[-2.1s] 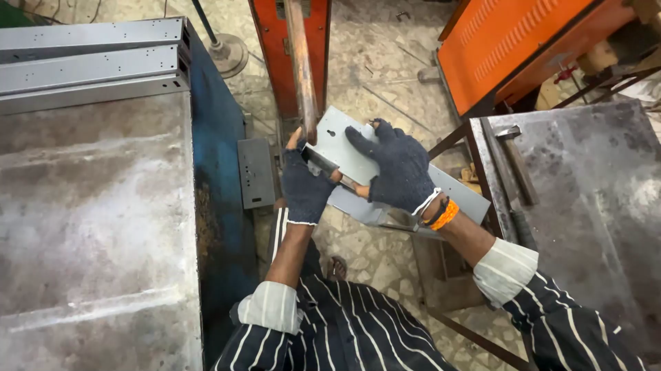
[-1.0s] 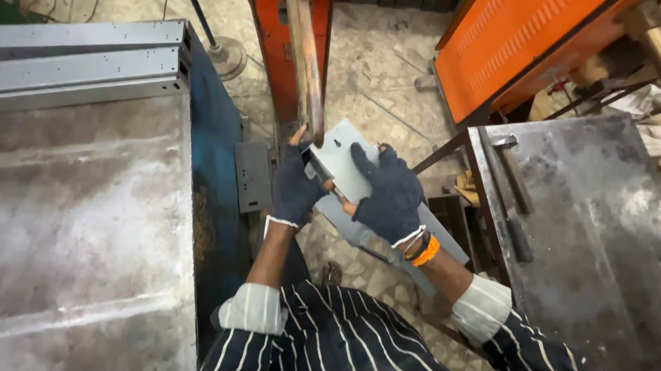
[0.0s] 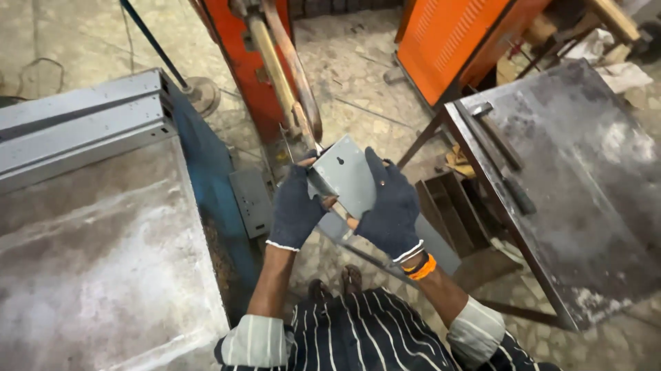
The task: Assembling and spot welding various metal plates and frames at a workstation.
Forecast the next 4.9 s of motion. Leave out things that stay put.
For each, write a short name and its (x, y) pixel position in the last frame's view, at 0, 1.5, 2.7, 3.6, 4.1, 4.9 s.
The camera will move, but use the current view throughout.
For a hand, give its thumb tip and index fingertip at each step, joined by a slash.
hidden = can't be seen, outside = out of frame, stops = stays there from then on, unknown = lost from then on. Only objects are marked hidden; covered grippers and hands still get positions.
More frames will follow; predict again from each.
grey sheet-metal frame: (362, 206) (437, 195) (419, 199) (405, 207) (412, 208) (405, 199)
wooden-handled hammer: (496, 134) (516, 125) (537, 171) (519, 175) (505, 139) (501, 141)
small metal angle bracket: (315, 177) (406, 146) (396, 148) (380, 155) (380, 163) (400, 146)
left hand: (336, 195)/(313, 158) (409, 158)/(406, 169) (401, 160)/(396, 168) (384, 167)/(381, 178) (384, 175)/(381, 185) (401, 159)/(397, 167)
right hand: (351, 213)/(370, 148) (521, 144)/(531, 126) (541, 181)/(551, 156) (524, 175)/(531, 158) (505, 146)/(508, 138) (426, 189)/(426, 183)

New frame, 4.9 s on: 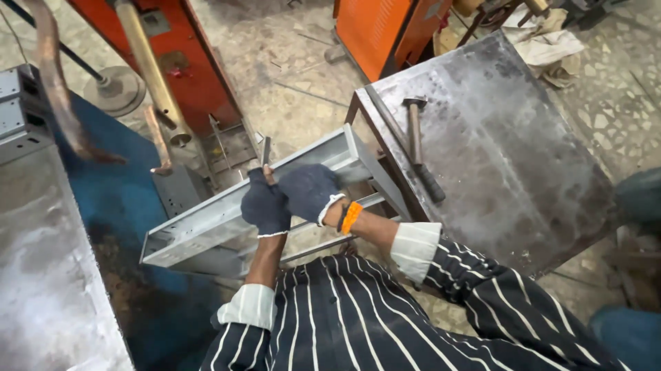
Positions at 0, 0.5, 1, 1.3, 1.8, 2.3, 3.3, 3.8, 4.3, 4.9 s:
grey sheet-metal frame: (271, 211) (241, 219) (202, 235) (184, 240) (224, 242) (242, 227) (160, 288) (105, 262) (105, 238) (104, 254)
small metal angle bracket: (265, 153) (224, 174) (228, 188) (251, 210) (177, 223) (63, 240) (125, 223) (53, 185) (44, 161) (88, 200)
left hand: (265, 167)/(268, 174) (230, 203)/(219, 194) (247, 211)/(242, 200) (238, 226)/(236, 223) (197, 231)/(186, 220) (63, 255)/(89, 254) (117, 234)/(138, 250) (44, 199)/(72, 215) (36, 174)/(66, 187) (83, 220)/(95, 224)
right hand: (289, 200)/(290, 193) (298, 196)/(301, 180) (254, 213)/(257, 211) (244, 222)/(252, 219) (235, 245)/(249, 226) (266, 230)/(277, 213) (208, 226)/(211, 208) (132, 234)/(146, 159) (139, 199)/(142, 140) (136, 218)/(149, 160)

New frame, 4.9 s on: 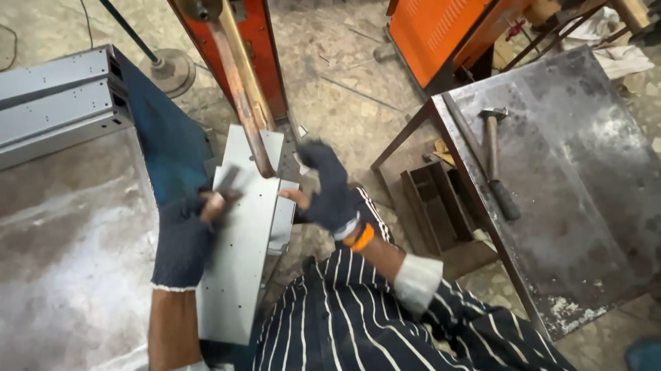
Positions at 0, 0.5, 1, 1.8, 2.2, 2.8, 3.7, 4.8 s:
small metal angle bracket: (225, 180) (303, 177) (296, 157) (292, 165) (292, 171) stops
left hand: (221, 200)/(228, 204) (243, 187)/(217, 163) (245, 179)/(230, 163) (241, 176)/(229, 158) (238, 174)/(224, 161) (236, 180)/(222, 168) (241, 184)/(227, 171) (242, 185)/(229, 173)
right hand: (276, 203)/(297, 149) (309, 186)/(304, 179) (305, 145)/(299, 133) (282, 154)/(267, 128) (283, 142)/(266, 128) (282, 151)/(269, 135) (285, 151)/(271, 140) (266, 189)/(281, 142)

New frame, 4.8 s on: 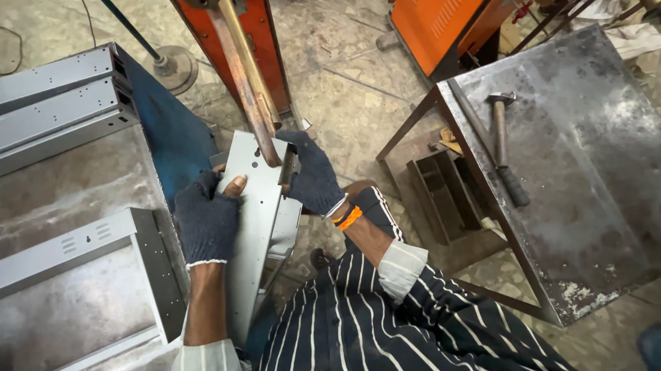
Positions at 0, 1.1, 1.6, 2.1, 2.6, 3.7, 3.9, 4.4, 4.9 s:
grey sheet-metal frame: (251, 232) (253, 239) (255, 237) (255, 237) (256, 237) (246, 216) (225, 208) (208, 206) (213, 211)
left hand: (242, 179)/(229, 167) (245, 184)/(231, 174) (248, 183)/(234, 173) (246, 185)/(236, 172) (248, 184)/(238, 172) (242, 158)/(230, 148) (223, 145)/(218, 144) (218, 145)/(208, 154) (221, 151)/(215, 155)
right hand: (267, 182)/(279, 134) (273, 192)/(284, 141) (275, 191)/(287, 140) (278, 194)/(287, 141) (277, 193)/(286, 140) (282, 171)/(290, 121) (278, 185)/(284, 130) (285, 189)/(282, 142) (287, 180)/(285, 143)

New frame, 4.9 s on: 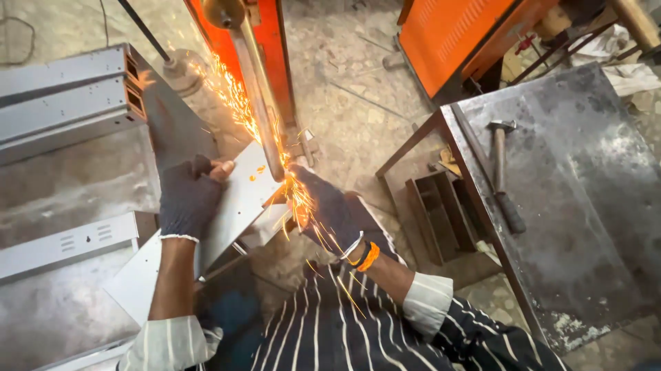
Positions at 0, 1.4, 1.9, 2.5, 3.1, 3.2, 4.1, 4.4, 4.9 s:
grey sheet-metal frame: (215, 227) (332, 294) (378, 228) (528, 271) (643, 196) (643, 185) (655, 156) (656, 156) (645, 146)
small metal angle bracket: hidden (392, 234) (431, 176) (458, 130) (527, 165) (537, 166) (545, 163) (535, 163) (448, 164)
left hand: (227, 166)/(221, 169) (401, 245)/(392, 235) (443, 187)/(433, 187) (469, 130)/(466, 137) (540, 172)/(531, 182) (553, 173)/(542, 185) (561, 167)/(549, 177) (550, 167)/(537, 178) (467, 159)/(459, 165)
right hand: (292, 200)/(292, 164) (452, 235)/(446, 228) (439, 284)/(449, 269) (558, 256)/(596, 277) (658, 128)/outside (655, 119)/outside outside outside (536, 130)/(551, 104)

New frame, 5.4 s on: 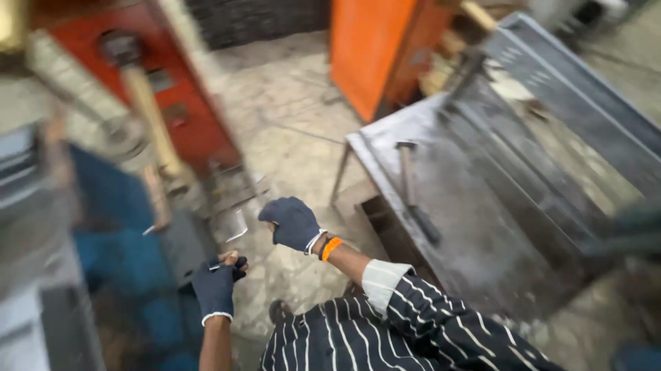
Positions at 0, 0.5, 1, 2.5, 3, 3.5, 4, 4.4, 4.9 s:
grey sheet-metal frame: (36, 330) (36, 330) outside (260, 319) (230, 345) (165, 312) (130, 294) (123, 294) (113, 302)
small metal angle bracket: (215, 267) (65, 365) hidden hidden (230, 314) (191, 287) (164, 280) (142, 274) (147, 248)
left hand: (233, 254)/(236, 254) (76, 337)/(79, 343) (76, 346)/(64, 367) (277, 295)/(275, 300) (249, 301)/(250, 301) (208, 277)/(210, 274) (207, 276)/(212, 270) (138, 261)/(148, 266) (120, 249)/(152, 242)
right hand: (270, 225)/(263, 220) (190, 282)/(192, 277) (194, 282)/(192, 277) (280, 248)/(264, 243) (239, 263)/(222, 258) (196, 242)/(191, 231) (156, 293)/(164, 208) (178, 275)/(163, 206) (168, 274)/(155, 209)

